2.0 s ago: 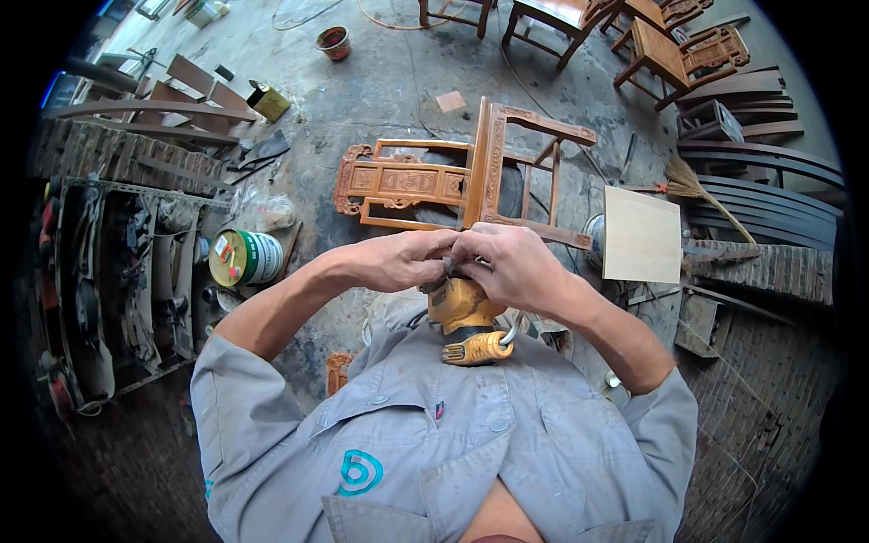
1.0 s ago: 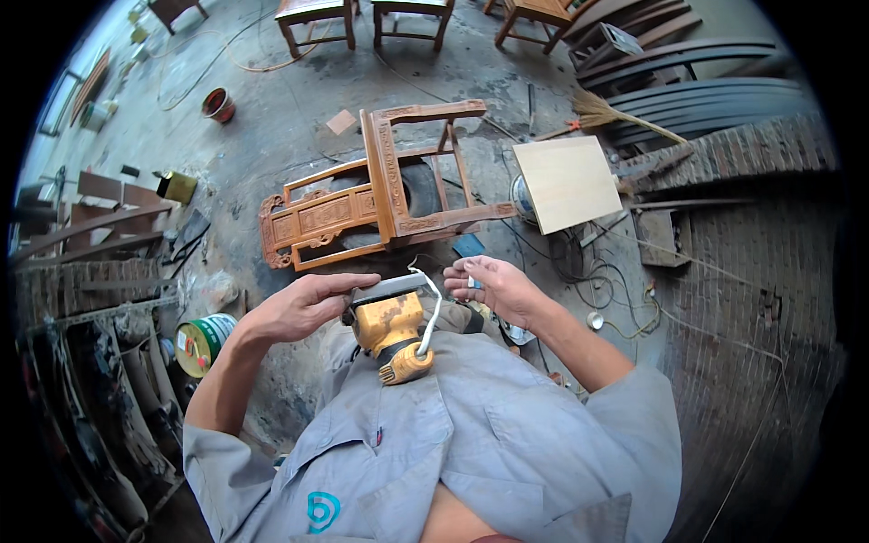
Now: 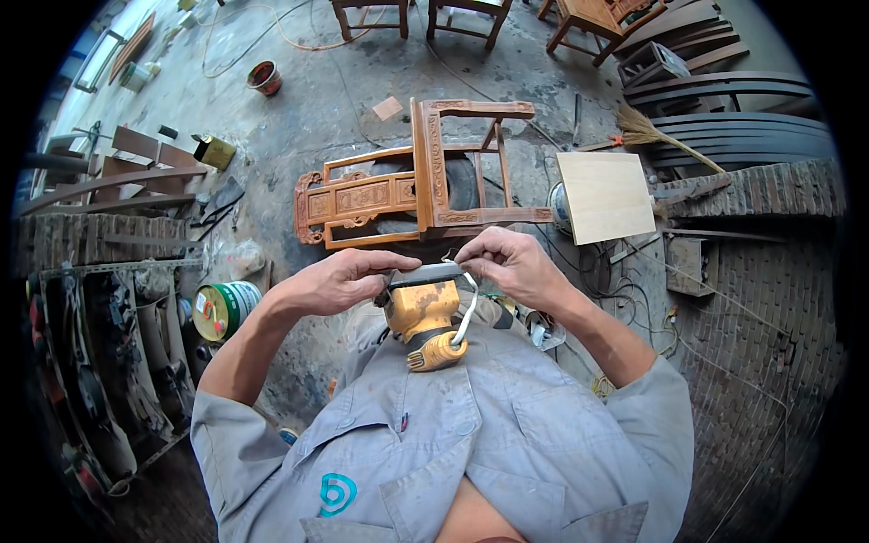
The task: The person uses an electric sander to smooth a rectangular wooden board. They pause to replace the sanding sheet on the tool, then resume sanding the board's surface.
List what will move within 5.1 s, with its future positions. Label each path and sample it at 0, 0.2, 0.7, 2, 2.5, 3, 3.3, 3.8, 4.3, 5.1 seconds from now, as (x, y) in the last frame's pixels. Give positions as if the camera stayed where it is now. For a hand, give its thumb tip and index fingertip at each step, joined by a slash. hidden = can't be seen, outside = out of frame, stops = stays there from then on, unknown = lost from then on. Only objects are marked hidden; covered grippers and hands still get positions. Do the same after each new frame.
yellow electric palm sander: (425, 311) (424, 313) (423, 313) (408, 323) (445, 304) (553, 294) (617, 322) (635, 305) (626, 257) (641, 232)
left hand: (378, 284)/(418, 266) (377, 286)/(417, 268) (380, 286)/(416, 271) (358, 302)/(402, 281) (435, 266)/(440, 267) (571, 238)/(559, 236) (507, 206)/(501, 203) (443, 217)/(438, 208) (530, 209)/(519, 191) (586, 220)/(584, 190)
right hand: (469, 265)/(466, 259) (462, 268)/(459, 262) (460, 270)/(461, 264) (440, 311)/(425, 290) (501, 326)/(483, 297) (546, 318)/(551, 289) (612, 332)/(640, 320) (636, 314)/(659, 318) (620, 262)/(638, 255) (636, 239)/(650, 233)

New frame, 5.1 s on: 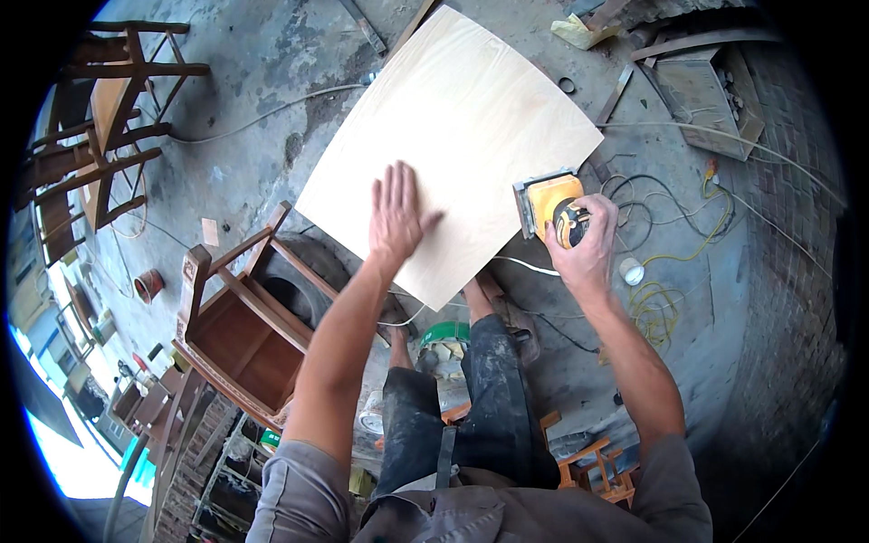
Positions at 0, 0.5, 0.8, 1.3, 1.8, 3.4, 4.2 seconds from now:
yellow electric palm sander: (557, 206) (530, 196) (571, 160) (509, 238) (577, 144) (517, 163) (487, 151)
left hand: (447, 221)/(409, 170) (421, 249)/(393, 159) (423, 249)/(395, 159) (422, 247)/(391, 157) (422, 251)/(389, 161) (422, 255)/(392, 166) (422, 253)/(395, 166)
right hand: (553, 225)/(580, 199) (524, 204)/(550, 176) (565, 165)/(592, 142) (500, 254)/(517, 228) (575, 147)/(601, 127) (510, 186)/(522, 149) (483, 173)/(488, 137)

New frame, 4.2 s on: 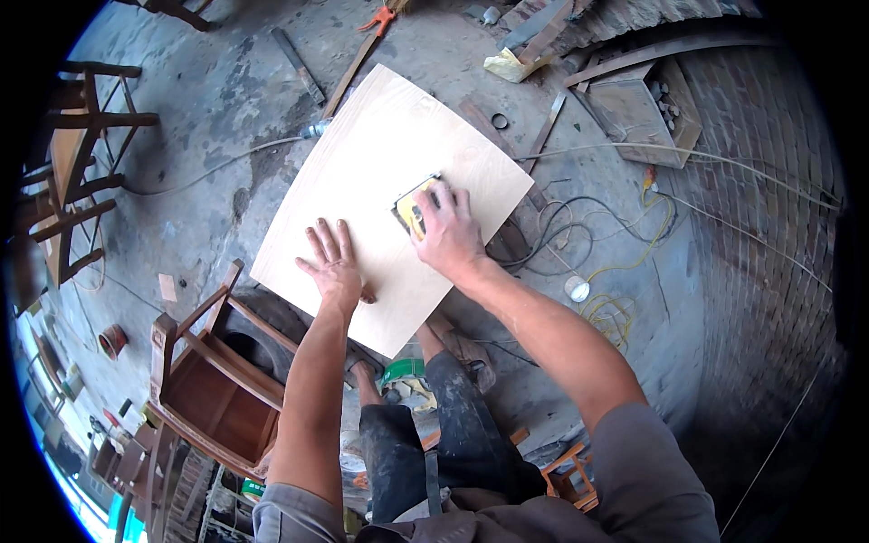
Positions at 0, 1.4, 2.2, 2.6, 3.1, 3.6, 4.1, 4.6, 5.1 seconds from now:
yellow electric palm sander: (421, 206) (426, 121) (415, 109) (390, 126) (383, 81) (313, 137) (364, 90) (281, 198) (321, 151)
left hand: (370, 304)/(337, 223) (355, 283)/(342, 223) (370, 300)/(342, 222) (373, 300)/(343, 223) (373, 295)/(348, 221) (367, 288)/(347, 220) (374, 296)/(348, 221) (368, 288)/(357, 237) (371, 316)/(368, 267)
right hand: (419, 227)/(420, 193) (428, 129)/(437, 92) (415, 116)/(422, 77) (391, 132)/(393, 94) (380, 80)/(385, 42) (319, 149)/(312, 114) (356, 96)/(362, 54) (292, 203)/(278, 174) (317, 157)/(324, 117)

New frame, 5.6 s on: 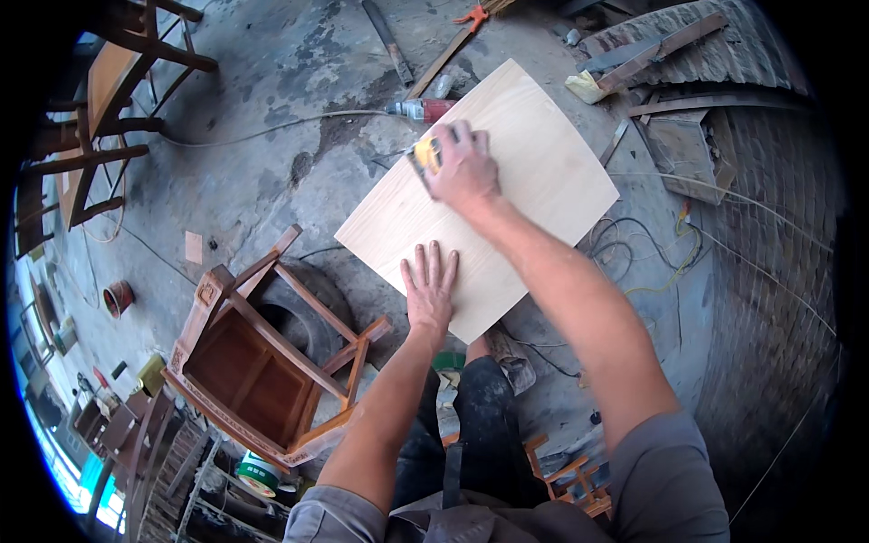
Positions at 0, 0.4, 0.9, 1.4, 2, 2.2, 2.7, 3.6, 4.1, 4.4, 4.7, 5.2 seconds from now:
yellow electric palm sander: (430, 159) (467, 134) (432, 177) (468, 160) (511, 160) (517, 161) (477, 224) (491, 240) (520, 215) (478, 259) (530, 220) (484, 280)
right hand: (431, 169)/(438, 133) (464, 138)/(483, 106) (432, 190)/(442, 157) (468, 168)/(484, 136) (507, 165)/(529, 136) (512, 169)/(534, 141) (466, 243)/(481, 210) (481, 256)/(499, 225) (511, 227)/(535, 201) (465, 282)/(482, 251) (524, 230)/(549, 205) (469, 306)/(485, 277)

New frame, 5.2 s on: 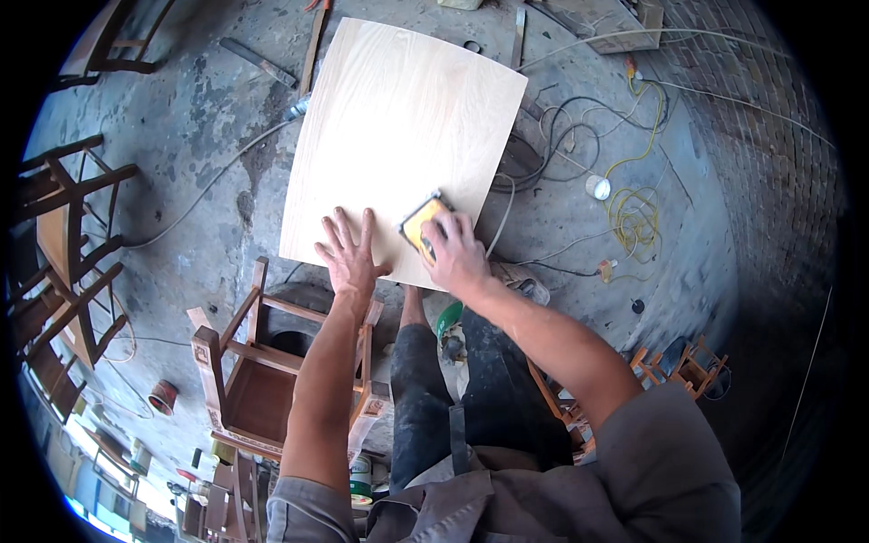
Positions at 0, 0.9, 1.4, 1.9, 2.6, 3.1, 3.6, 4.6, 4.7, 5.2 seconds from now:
yellow electric palm sander: (428, 227) (475, 214) (465, 227) (467, 194) (447, 219) (455, 248) (440, 275) (430, 247) (421, 263) (360, 260)
left hand: (385, 272)/(367, 210) (385, 271)/(366, 209) (384, 271)/(366, 209) (384, 271)/(367, 208) (498, 223)/(461, 206) (485, 246)/(471, 240) (462, 271)/(445, 270) (451, 237)/(434, 238) (439, 253)/(423, 255) (366, 246)/(350, 259)
right hand: (427, 257)/(425, 224) (474, 232)/(482, 207) (465, 246)/(471, 221) (465, 210)/(478, 181) (496, 221)/(481, 175) (415, 108)/(407, 71) (419, 105)/(409, 69) unknown

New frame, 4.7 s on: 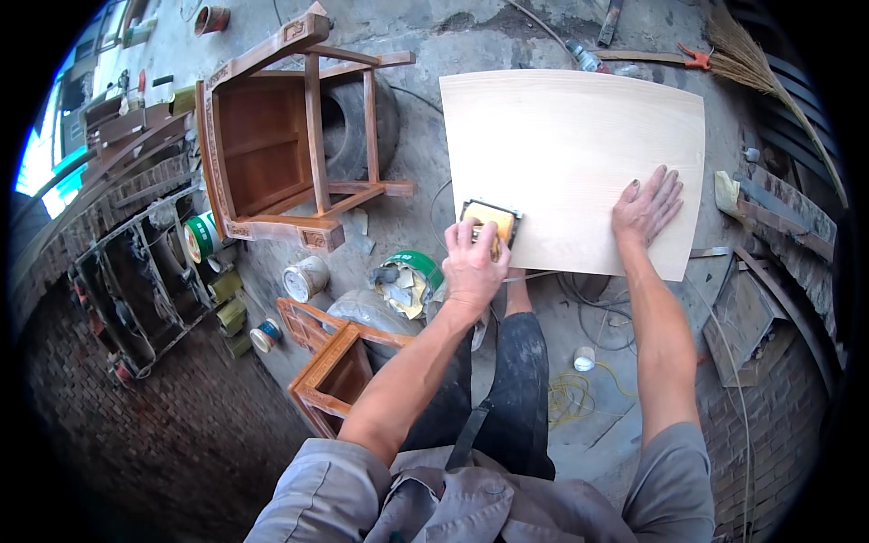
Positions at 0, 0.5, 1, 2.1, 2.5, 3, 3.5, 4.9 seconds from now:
yellow electric palm sander: (486, 229) (469, 166) (469, 216) (447, 83) (559, 83) (472, 80) (571, 84) (553, 142)
left hand: (502, 243)/(496, 229) (486, 168)/(466, 155) (479, 230)/(471, 216) (452, 78)/(444, 60) (564, 95)/(562, 75) (471, 84)/(467, 65) (572, 94)/(573, 75) (562, 180)/(573, 164)

